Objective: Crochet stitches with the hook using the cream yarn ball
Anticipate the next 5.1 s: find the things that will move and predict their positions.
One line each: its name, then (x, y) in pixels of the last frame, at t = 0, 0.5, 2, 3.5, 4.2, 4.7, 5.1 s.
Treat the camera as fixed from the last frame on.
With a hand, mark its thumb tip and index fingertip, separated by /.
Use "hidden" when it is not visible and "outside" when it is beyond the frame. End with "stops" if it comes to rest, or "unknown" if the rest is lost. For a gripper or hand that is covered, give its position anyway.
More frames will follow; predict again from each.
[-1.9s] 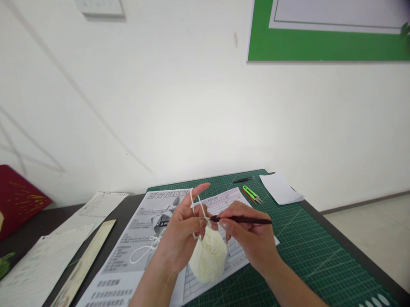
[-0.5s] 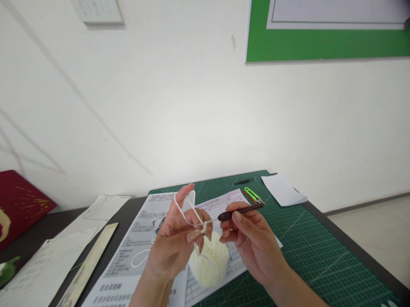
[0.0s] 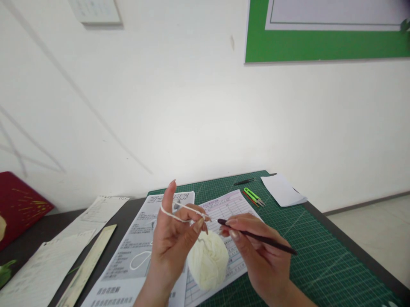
dark-handled crochet hook: (247, 234) (240, 248) (241, 224) (232, 260) (220, 250) (228, 254) (265, 232)
cream yarn strand with crochet stitches: (204, 218) (205, 220) (204, 250) (206, 232) (208, 229) (205, 228) (208, 233)
left hand: (200, 219)/(172, 182) (201, 224)/(178, 183) (194, 252)/(192, 182) (201, 234)/(186, 180) (201, 234)/(158, 183) (198, 228)/(171, 178) (200, 231)/(183, 179)
right hand: (234, 234)/(233, 227) (225, 249)/(222, 239) (250, 217)/(242, 222) (246, 294)/(231, 283) (231, 279)/(218, 272) (238, 286)/(227, 277) (263, 236)/(251, 235)

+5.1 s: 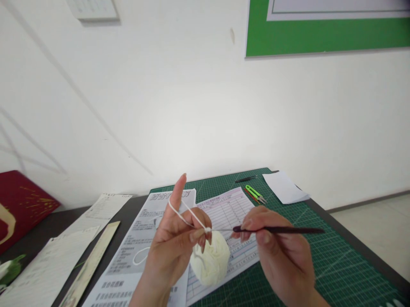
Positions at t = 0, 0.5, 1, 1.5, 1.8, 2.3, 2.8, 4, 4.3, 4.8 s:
dark-handled crochet hook: (264, 229) (248, 212) (251, 216) (247, 217) (246, 216) (247, 218) (240, 214) (226, 220) (233, 214) (233, 219)
cream yarn strand with crochet stitches: (207, 230) (209, 229) (209, 234) (208, 235) (207, 234) (206, 234) (207, 239) (209, 235) (208, 236) (211, 234)
left hand: (198, 228)/(182, 176) (202, 227)/(183, 177) (202, 233)/(185, 178) (201, 232)/(188, 178) (203, 231)/(190, 180) (205, 231)/(191, 181) (203, 237)/(198, 182) (201, 234)/(197, 183) (202, 235)/(197, 183) (204, 235)/(196, 182)
right hand: (262, 234)/(250, 232) (251, 208)/(245, 209) (256, 212)/(249, 214) (252, 211)/(245, 215) (250, 210)/(243, 213) (251, 214)/(243, 216) (243, 208)/(238, 212) (229, 212)/(224, 216) (237, 206)/(232, 210) (237, 212)/(233, 215)

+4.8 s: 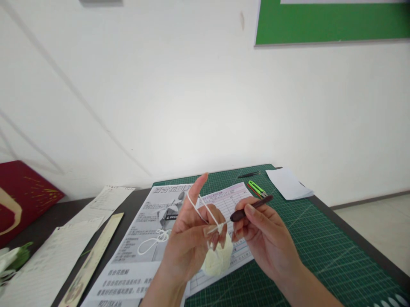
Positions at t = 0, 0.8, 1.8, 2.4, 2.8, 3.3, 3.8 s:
dark-handled crochet hook: (242, 213) (251, 243) (253, 217) (256, 221) (260, 223) (254, 219) (244, 209)
cream yarn strand with crochet stitches: (220, 228) (218, 215) (208, 220) (206, 226) (205, 227) (206, 228) (221, 220)
left hand: (213, 228)/(202, 175) (214, 213)/(177, 180) (202, 223)/(190, 172) (200, 227)/(191, 172) (198, 225)/(191, 172) (199, 224)/(187, 171) (221, 224)/(198, 183)
right hand: (246, 206)/(241, 209) (240, 238)/(230, 226) (253, 220)/(252, 213) (258, 225)/(254, 222) (262, 230)/(255, 230) (260, 221)/(254, 217) (246, 206)/(238, 204)

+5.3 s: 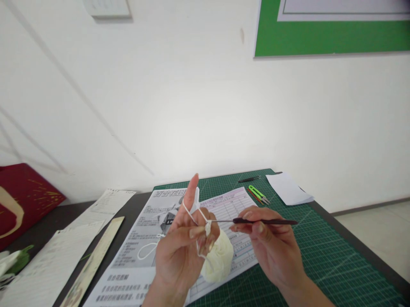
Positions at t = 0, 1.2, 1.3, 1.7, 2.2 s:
dark-handled crochet hook: (254, 222) (254, 222) (251, 221) (245, 221) (249, 217)
left hand: (203, 229)/(196, 178) (204, 233)/(192, 175) (206, 232)/(189, 175) (209, 232)/(195, 178) (204, 236)/(192, 178)
right hand: (256, 224)/(252, 218) (256, 225)/(251, 218) (253, 224)/(249, 216) (248, 221)/(243, 215) (253, 220)/(250, 213)

